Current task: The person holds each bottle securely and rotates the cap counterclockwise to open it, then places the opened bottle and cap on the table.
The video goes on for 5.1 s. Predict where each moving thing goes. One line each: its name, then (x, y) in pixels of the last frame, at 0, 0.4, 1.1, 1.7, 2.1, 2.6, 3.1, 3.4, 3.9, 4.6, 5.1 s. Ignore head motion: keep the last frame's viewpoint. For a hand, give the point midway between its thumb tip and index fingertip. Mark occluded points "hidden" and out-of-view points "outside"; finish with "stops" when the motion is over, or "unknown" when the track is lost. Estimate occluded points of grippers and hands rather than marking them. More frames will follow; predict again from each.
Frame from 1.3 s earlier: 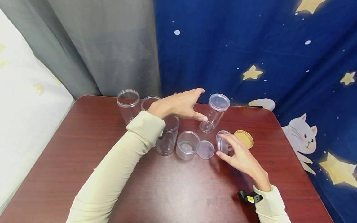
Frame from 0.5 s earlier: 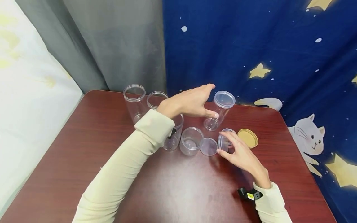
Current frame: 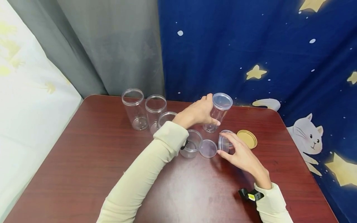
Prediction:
clear plastic lid: (224, 143) (224, 143) (223, 144) (222, 148) (222, 149) (222, 150) (225, 154) (225, 157) stops
tall clear plastic jar: (216, 116) (216, 116) (216, 116) (216, 116) (215, 115) (215, 116) (215, 115) (217, 113) (220, 111) (217, 109) (214, 110)
clear plastic lid: (222, 101) (222, 101) (222, 101) (222, 101) (221, 100) (219, 102) (221, 99) (224, 98) (231, 94) (228, 88) (224, 88)
left hand: (213, 110) (210, 113) (211, 112) (214, 111) (213, 110) (212, 109) (214, 109) (216, 107) (221, 104) (218, 99) (214, 100)
right hand: (216, 143) (217, 143) (217, 145) (218, 148) (218, 150) (219, 149) (222, 154) (221, 158) (221, 159) (220, 160) (222, 147)

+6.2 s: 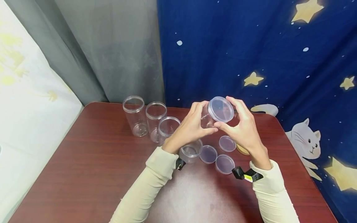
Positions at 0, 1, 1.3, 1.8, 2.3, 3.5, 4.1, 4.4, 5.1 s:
clear plastic lid: (221, 109) (222, 115) (223, 117) stops
right hand: (218, 111) (217, 117) (218, 119) (220, 120) (220, 118) (218, 118) (218, 119) (217, 119) (220, 117)

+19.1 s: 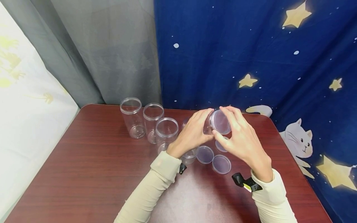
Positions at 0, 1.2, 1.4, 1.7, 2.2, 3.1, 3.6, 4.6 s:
clear plastic lid: (221, 122) (222, 122) (223, 122) (224, 123) (226, 123) (228, 126) (229, 129) (235, 135)
left hand: (211, 122) (210, 123) (210, 122) (210, 123) (208, 122) (205, 122) (203, 120) (201, 119)
right hand: (214, 120) (215, 120) (216, 120) (217, 121) (219, 121) (221, 123) (221, 129) (230, 134)

